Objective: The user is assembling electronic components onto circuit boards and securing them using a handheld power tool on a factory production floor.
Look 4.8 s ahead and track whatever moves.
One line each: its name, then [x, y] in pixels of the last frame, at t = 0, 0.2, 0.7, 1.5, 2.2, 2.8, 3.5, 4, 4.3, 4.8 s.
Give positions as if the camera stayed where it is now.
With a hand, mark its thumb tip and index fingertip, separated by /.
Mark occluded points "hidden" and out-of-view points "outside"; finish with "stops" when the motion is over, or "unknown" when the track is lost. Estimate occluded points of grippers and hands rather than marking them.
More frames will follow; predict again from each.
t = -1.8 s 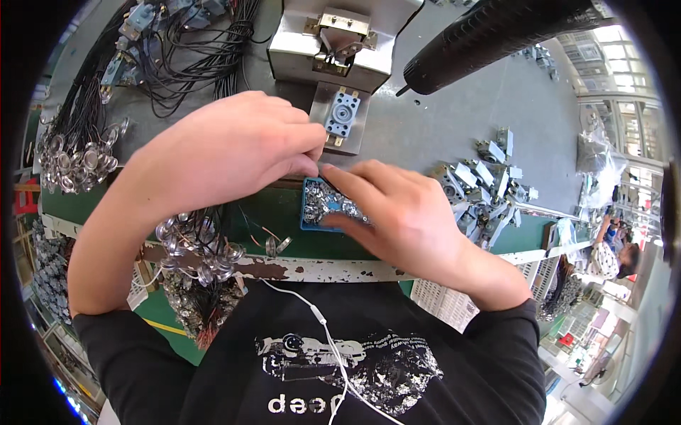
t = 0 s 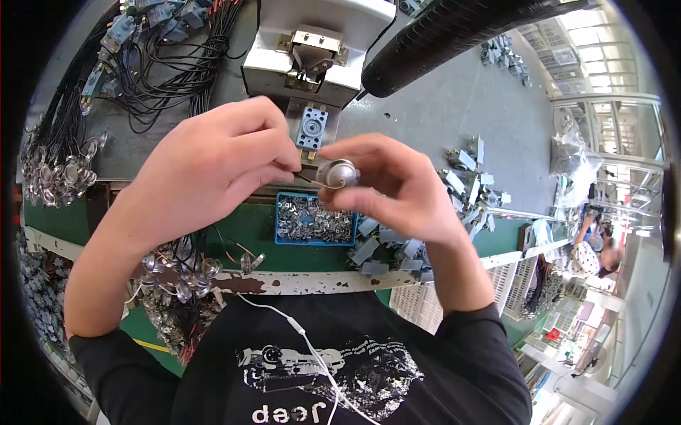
round metal capsule with black lead: [339, 173] [352, 168] [336, 170] [311, 124] [313, 131] stops
black electric screwdriver: [452, 30] [452, 30] [452, 30] [452, 30] [463, 44] outside outside [445, 20] [428, 16] [433, 15]
left hand: [280, 173]/[285, 164] [284, 167]/[301, 160] [283, 178]/[305, 180] [292, 147]/[303, 124] [301, 147]/[300, 129] [306, 149]/[299, 133] stops
right hand: [323, 197]/[307, 183] [340, 191]/[339, 144] [332, 185]/[317, 150] [364, 139]/[365, 95] outside unknown

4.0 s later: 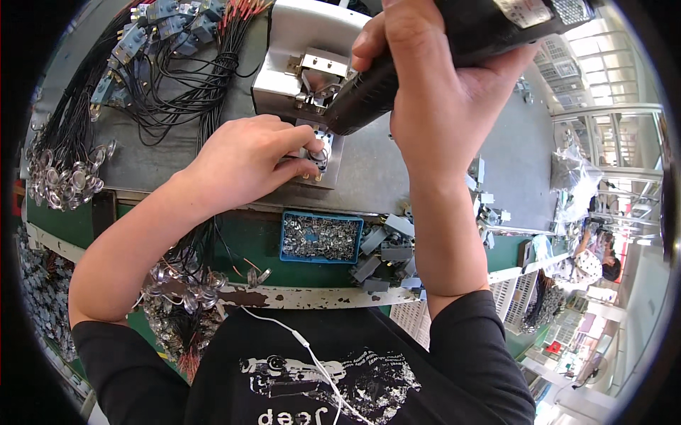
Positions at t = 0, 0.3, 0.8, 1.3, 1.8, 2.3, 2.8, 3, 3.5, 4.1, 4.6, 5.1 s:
black electric screwdriver: [447, 48] [430, 43] [435, 42] [481, 80] [479, 71] [483, 73] [487, 79] [493, 82] [488, 83] [459, 58] [402, 40] [425, 49]
left hand: [311, 171]/[308, 150] [312, 172]/[307, 152] [312, 172]/[307, 152] [316, 171]/[306, 152] [320, 161]/[301, 152] [321, 161]/[302, 153] [319, 158]/[302, 152] [320, 159]/[302, 152] [319, 168]/[306, 154] [309, 169]/[305, 151] stops
right hand: outside [347, 4]/outside [339, 11]/outside [398, 7]/outside [413, 4]/outside [477, 28]/outside [523, 28]/[441, 0] [526, 13]/outside [438, 21]/outside [362, 6]/outside [313, 2]/outside [318, 22]/outside

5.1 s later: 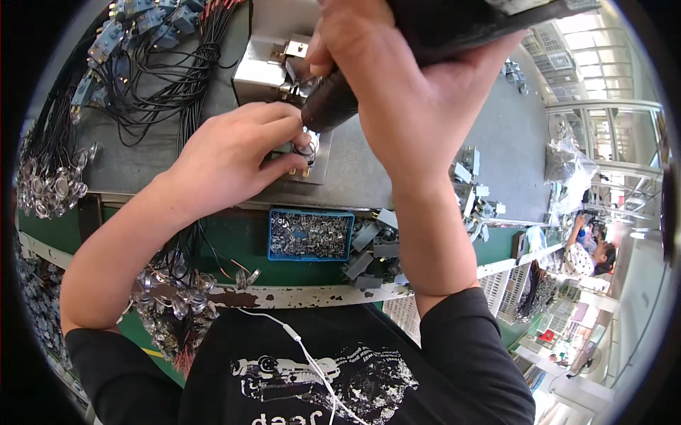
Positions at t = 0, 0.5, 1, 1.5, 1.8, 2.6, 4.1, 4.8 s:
black electric screwdriver: [426, 32] [414, 36] [403, 73] [477, 7] outside [498, 100] [486, 89] [469, 70]
left hand: [295, 161]/[291, 140] [295, 166]/[295, 139] [284, 240]/[286, 238] [299, 251]/[301, 243] [303, 251]/[311, 244] [300, 164]/[290, 156] [303, 165]/[312, 126] [300, 166]/[306, 131]
right hand: outside [289, 2]/outside [455, 26]/[494, 13] unknown

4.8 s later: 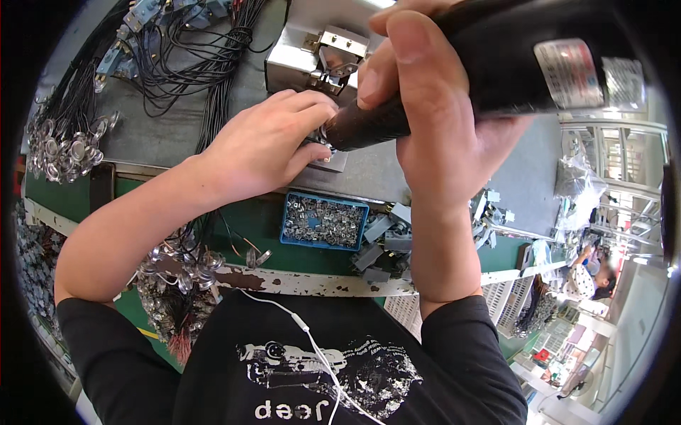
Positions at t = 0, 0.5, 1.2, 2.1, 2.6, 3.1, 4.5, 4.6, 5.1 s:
blue-grey switch housing: [323, 141] [323, 141] [307, 149] hidden hidden hidden hidden hidden hidden
round metal capsule with black lead: [322, 134] [322, 134] [304, 145] hidden hidden hidden hidden hidden hidden
black electric screwdriver: [484, 69] [465, 82] hidden [485, 31] stops
round metal capsule with black lead: hidden hidden hidden hidden [308, 262] hidden [370, 163] [349, 173] [351, 190]
left hand: [318, 151]/[326, 118] [320, 155]/[337, 118] [279, 164]/[312, 133] [216, 192]/[217, 184] [225, 161]/[219, 146] [256, 213]/[281, 179] [315, 182]/[303, 172] [308, 180]/[300, 166] [288, 175]/[308, 170]
right hand: [363, 33]/[371, 13] [384, 39]/[366, 14] [530, 132]/[563, 121] [315, 147]/[285, 124] [266, 223]/[258, 193] [312, 230]/[287, 203] [388, 151]/[361, 132] [361, 166]/[335, 160] [347, 210]/[340, 164]

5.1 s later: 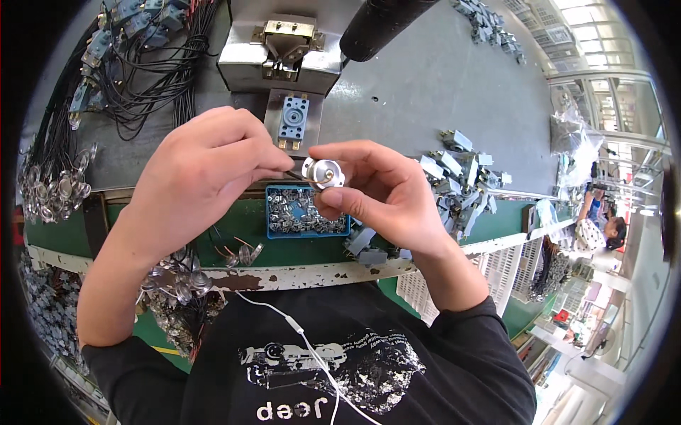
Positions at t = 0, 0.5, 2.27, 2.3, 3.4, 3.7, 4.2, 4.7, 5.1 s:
black electric screwdriver: [392, 13] [392, 13] [392, 13] [392, 13] outside outside outside outside outside
round metal capsule with black lead: [326, 174] [316, 169] [291, 146] [289, 149] [295, 121] stops
left hand: [261, 170]/[277, 161] [261, 182]/[282, 182] [252, 174]/[270, 146] [252, 169]/[271, 141] [281, 134]/[281, 120] [282, 133]/[283, 122] [283, 134]/[288, 123] [280, 135]/[283, 123] [280, 136]/[280, 122]
right hand: [325, 195]/[312, 150] [318, 177]/[294, 155] [315, 224]/[305, 195] [330, 177]/[318, 137] unknown

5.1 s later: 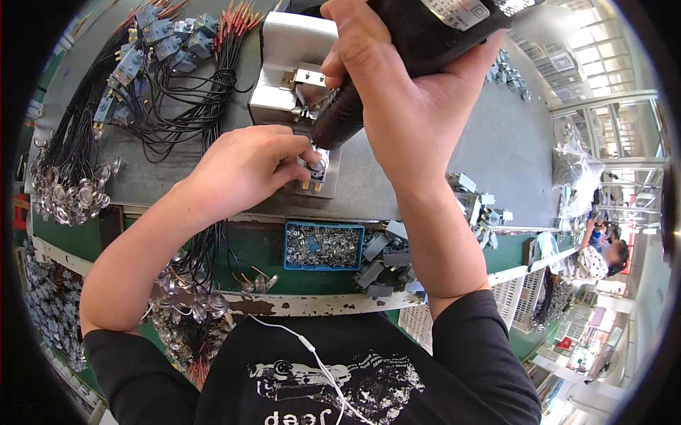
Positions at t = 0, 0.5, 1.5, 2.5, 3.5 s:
black electric screwdriver: [410, 45] [430, 51] [351, 96] [380, 1] [476, 108]
left hand: [304, 176]/[305, 163] [304, 176]/[305, 163] [302, 175]/[308, 158] [317, 263]/[325, 260] [312, 180]/[304, 168]
right hand: [328, 22]/outside [333, 29]/outside [304, 41]/outside outside [387, 82]/[456, 32]

